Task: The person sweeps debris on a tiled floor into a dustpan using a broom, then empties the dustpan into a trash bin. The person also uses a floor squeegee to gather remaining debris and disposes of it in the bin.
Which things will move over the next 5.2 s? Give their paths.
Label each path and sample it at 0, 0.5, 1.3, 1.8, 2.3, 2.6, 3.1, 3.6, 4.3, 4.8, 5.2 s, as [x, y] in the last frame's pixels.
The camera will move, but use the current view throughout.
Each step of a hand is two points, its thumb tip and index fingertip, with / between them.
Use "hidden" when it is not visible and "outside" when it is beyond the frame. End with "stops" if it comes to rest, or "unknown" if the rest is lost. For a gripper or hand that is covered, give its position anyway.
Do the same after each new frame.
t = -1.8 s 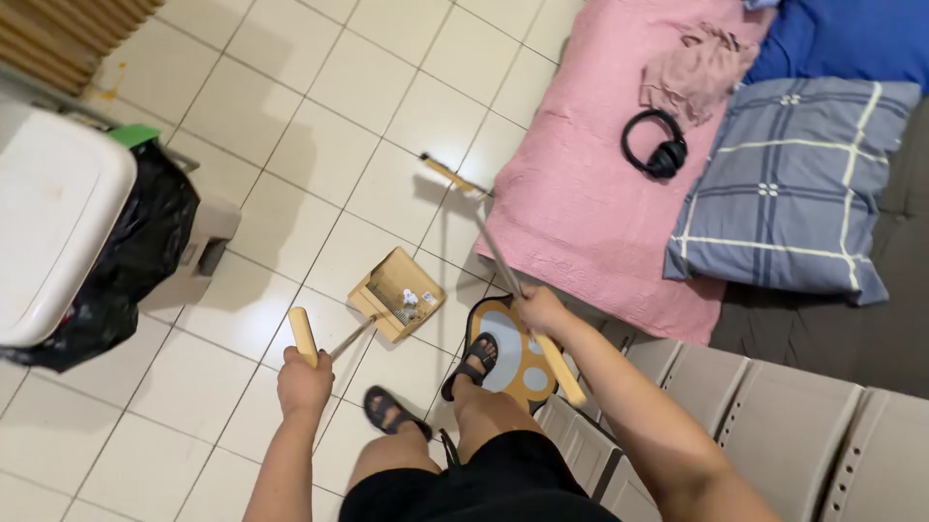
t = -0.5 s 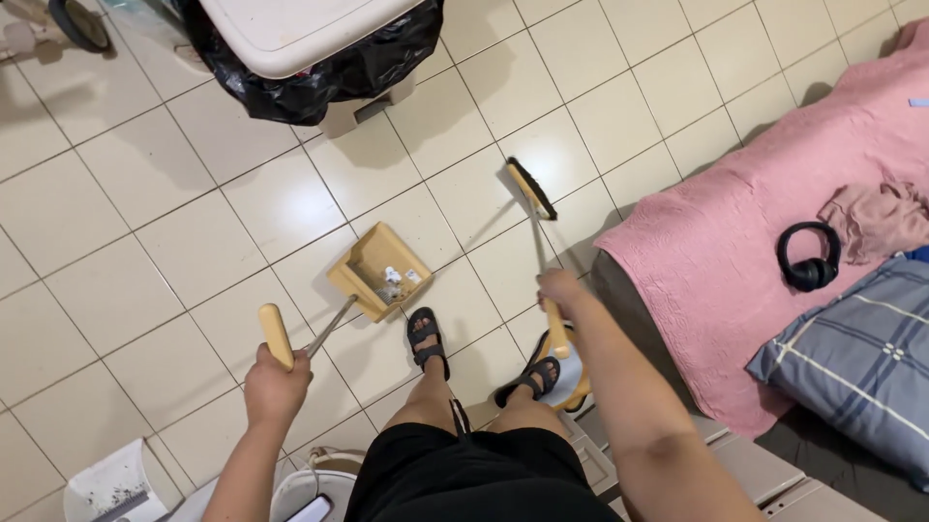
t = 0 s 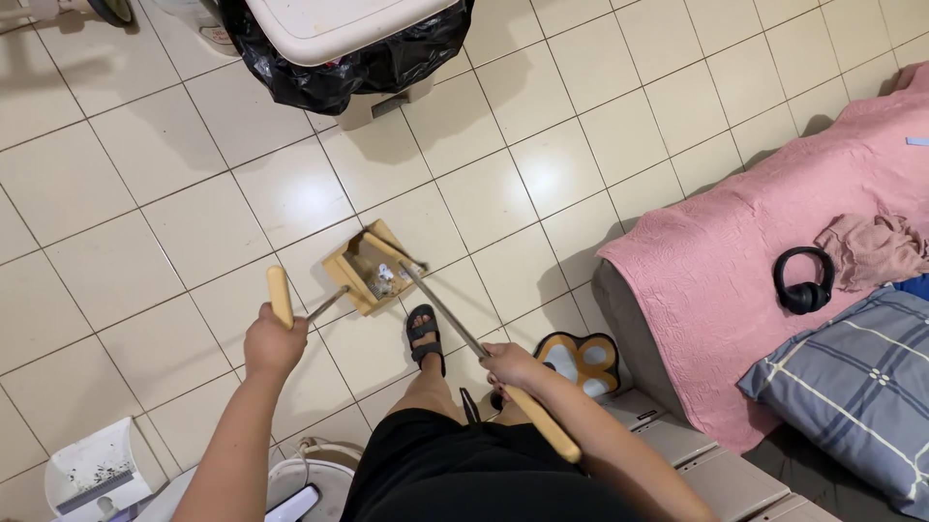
broom with yellow grip: [457, 325] [560, 372] [496, 361] [503, 293] [551, 260] [605, 234] [506, 213] [574, 116] [481, 48] [530, 93] [532, 149]
yellow long-handled dustpan: [372, 271] [371, 273] [383, 275] [384, 250] [390, 229] [391, 223] [433, 195] [432, 171] [443, 118] [456, 115] [451, 124]
left hand: [299, 321]/[281, 318] [298, 306]/[281, 297] [332, 297]/[315, 288] [329, 292]/[310, 289] [338, 271]/[317, 274] [337, 265]/[317, 271] [390, 238]/[374, 251] [397, 218]/[380, 232] [417, 164]/[352, 164] [427, 148]/[362, 148] [422, 147]/[366, 148]
right hand: [482, 363]/[480, 345] [575, 414]/[575, 422] [539, 419]/[528, 408] [501, 335]/[503, 332] [579, 323]/[573, 315] [612, 259]/[612, 268] [531, 240]/[525, 237] [595, 156]/[591, 150] [500, 100]/[505, 95] [564, 151]/[566, 134] [572, 202]/[569, 184]

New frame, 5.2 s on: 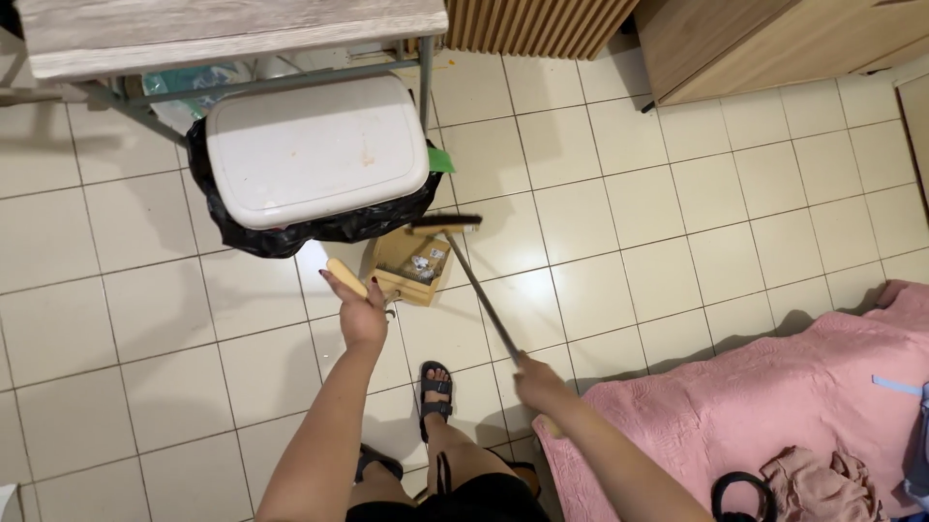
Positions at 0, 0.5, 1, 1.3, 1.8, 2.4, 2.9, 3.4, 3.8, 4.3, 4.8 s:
broom with yellow grip: [486, 302] [496, 285] [408, 364] [353, 383] [305, 410] [175, 332] [202, 402] [188, 495] [222, 488] [222, 505] outside
yellow long-handled dustpan: [408, 268] [362, 315] [275, 355] [218, 377] [161, 409] [44, 514] outside outside outside outside outside
left hand: [372, 286]/[316, 275] [304, 365]/[247, 359] [215, 401]/[153, 396] [182, 407]/[120, 406] [140, 437]/[82, 434] outside outside outside outside outside outside
right hand: [511, 368]/[515, 344] [508, 340]/[514, 329] [455, 431]/[458, 406] [381, 447]/[391, 418] [339, 469]/[355, 443] [220, 372]/[230, 359] [241, 446]/[255, 441] outside/[264, 517] outside/[265, 511] outside outside

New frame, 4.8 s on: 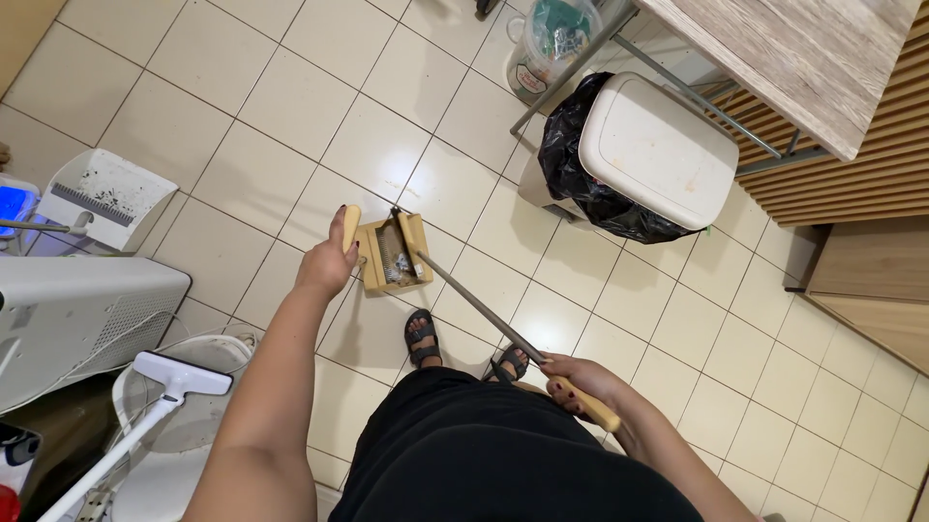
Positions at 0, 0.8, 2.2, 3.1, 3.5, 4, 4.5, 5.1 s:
broom with yellow grip: [486, 313] [468, 265] [353, 96] [251, 7] [189, 104] outside outside outside
yellow long-handled dustpan: [392, 255] [367, 253] [331, 176] [263, 208] [246, 219] [236, 190] [209, 145] [203, 104]
left hand: [356, 245]/[340, 207] [297, 299]/[250, 284] [251, 167]/[209, 185] [161, 227]/[117, 251] [138, 242]/[103, 276] [110, 179]/[83, 218] [58, 86]/[33, 125] [39, 11]/[4, 49]
right hand: [546, 365]/[534, 361] [484, 310]/[484, 303] [400, 117]/[402, 116] [288, 36]/[302, 41] [240, 93]/[246, 101] outside outside outside

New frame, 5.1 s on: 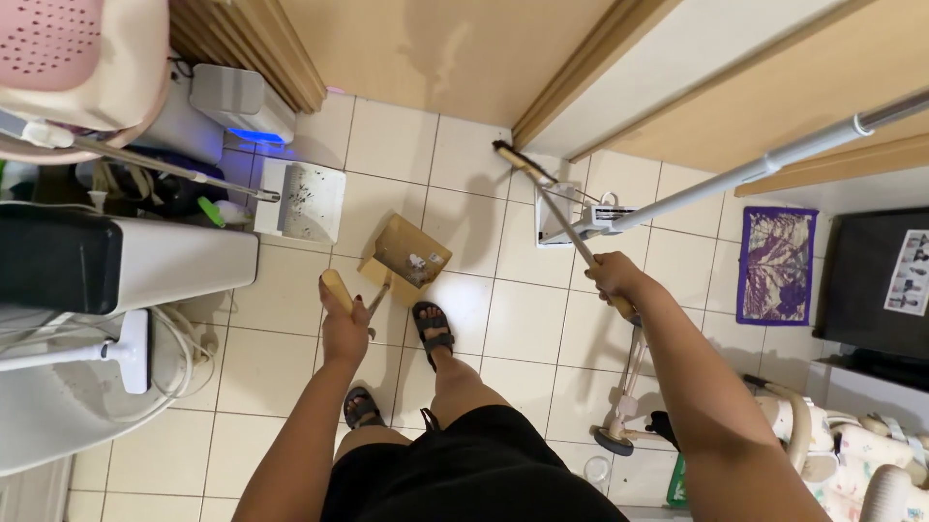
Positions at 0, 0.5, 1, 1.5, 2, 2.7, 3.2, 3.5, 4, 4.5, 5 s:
broom with yellow grip: [568, 228] [584, 215] [604, 296] [740, 340] [831, 369] [854, 357] [893, 350] [863, 363] [860, 364] [849, 348] [857, 355]
yellow long-handled dustpan: [404, 261] [446, 238] stops
grey flat mop with metal pole: [690, 196] [690, 196] [690, 196] [654, 141] [695, 160] [728, 138] [777, 142] [774, 152] [775, 136] [799, 115] [868, 90]
left hand: [359, 303]/[315, 282] [402, 252]/[354, 223] [652, 213]/[656, 160] [812, 165]/[791, 143] [878, 201]/[859, 182] outside/[916, 140] outside outside outside outside outside
right hand: [585, 272]/[585, 276] [602, 273]/[605, 261] [649, 367]/[638, 335] [797, 402]/[762, 376] [900, 452]/[859, 401] [905, 452]/[881, 409] outside/[910, 410] [917, 474]/[892, 428] [893, 455]/[872, 414] [896, 444]/[865, 406] [899, 447]/[870, 411]

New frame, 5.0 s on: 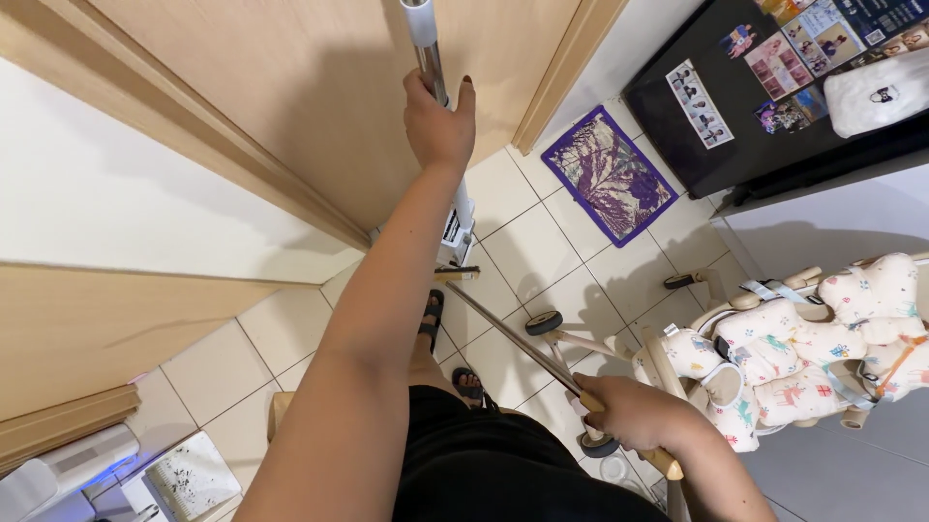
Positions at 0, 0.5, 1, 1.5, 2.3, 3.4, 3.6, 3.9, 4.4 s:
broom with yellow grip: [530, 349] [518, 343] [450, 319] [401, 312] [396, 352] [373, 415] [347, 490] [380, 442] [332, 515]
yellow long-handled dustpan: [280, 413] [280, 413] [280, 413] [280, 413] [289, 427] [296, 440] [297, 441] [286, 439] [271, 476]
grey flat mop with metal pole: [437, 94] [468, 157] stops
left hand: [467, 81]/[430, 77] [450, 155]/[385, 129] [349, 321]/[324, 297] [272, 440]/[249, 416] outside outside outside outside outside
right hand: [591, 420]/[575, 384] [583, 412]/[564, 375] [505, 373]/[497, 334] [448, 352]/[446, 335] [425, 403]/[431, 380] [418, 477]/[416, 445] outside/[406, 498] [459, 512]/[458, 472] outside/[389, 521]

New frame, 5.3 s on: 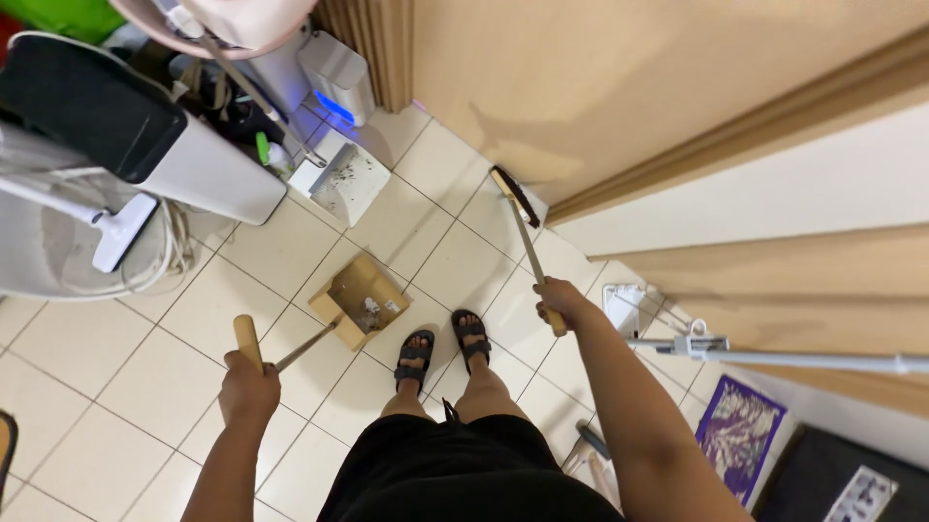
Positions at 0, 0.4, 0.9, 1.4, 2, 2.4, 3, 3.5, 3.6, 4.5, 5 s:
broom with yellow grip: [530, 249] [461, 261] [405, 332] [403, 353] [450, 283] [364, 359] [312, 300] [284, 308] [278, 313] [267, 397] [225, 381]
yellow long-handled dustpan: [359, 302] [309, 337] [269, 352] [269, 349] [275, 355] [262, 385] [221, 405] [183, 395] [180, 400] [164, 440] [137, 511]
left hand: [268, 368]/[243, 368] [232, 411]/[208, 415] [206, 416]/[183, 420] [209, 417]/[186, 422] [204, 427]/[183, 437] [206, 453]/[179, 467] [177, 460]/[150, 478] [134, 445]/[108, 458] [135, 445]/[105, 457] [124, 482]/[108, 495] outside
right hand: [534, 290]/[534, 288] [479, 305]/[481, 298] [467, 370]/[467, 355] [437, 391]/[441, 380] [465, 332]/[474, 321] [424, 384]/[426, 365] [325, 313]/[337, 321] [308, 330]/[317, 335] [303, 335]/[314, 340] [311, 411]/[322, 388] [268, 404]/[274, 394]

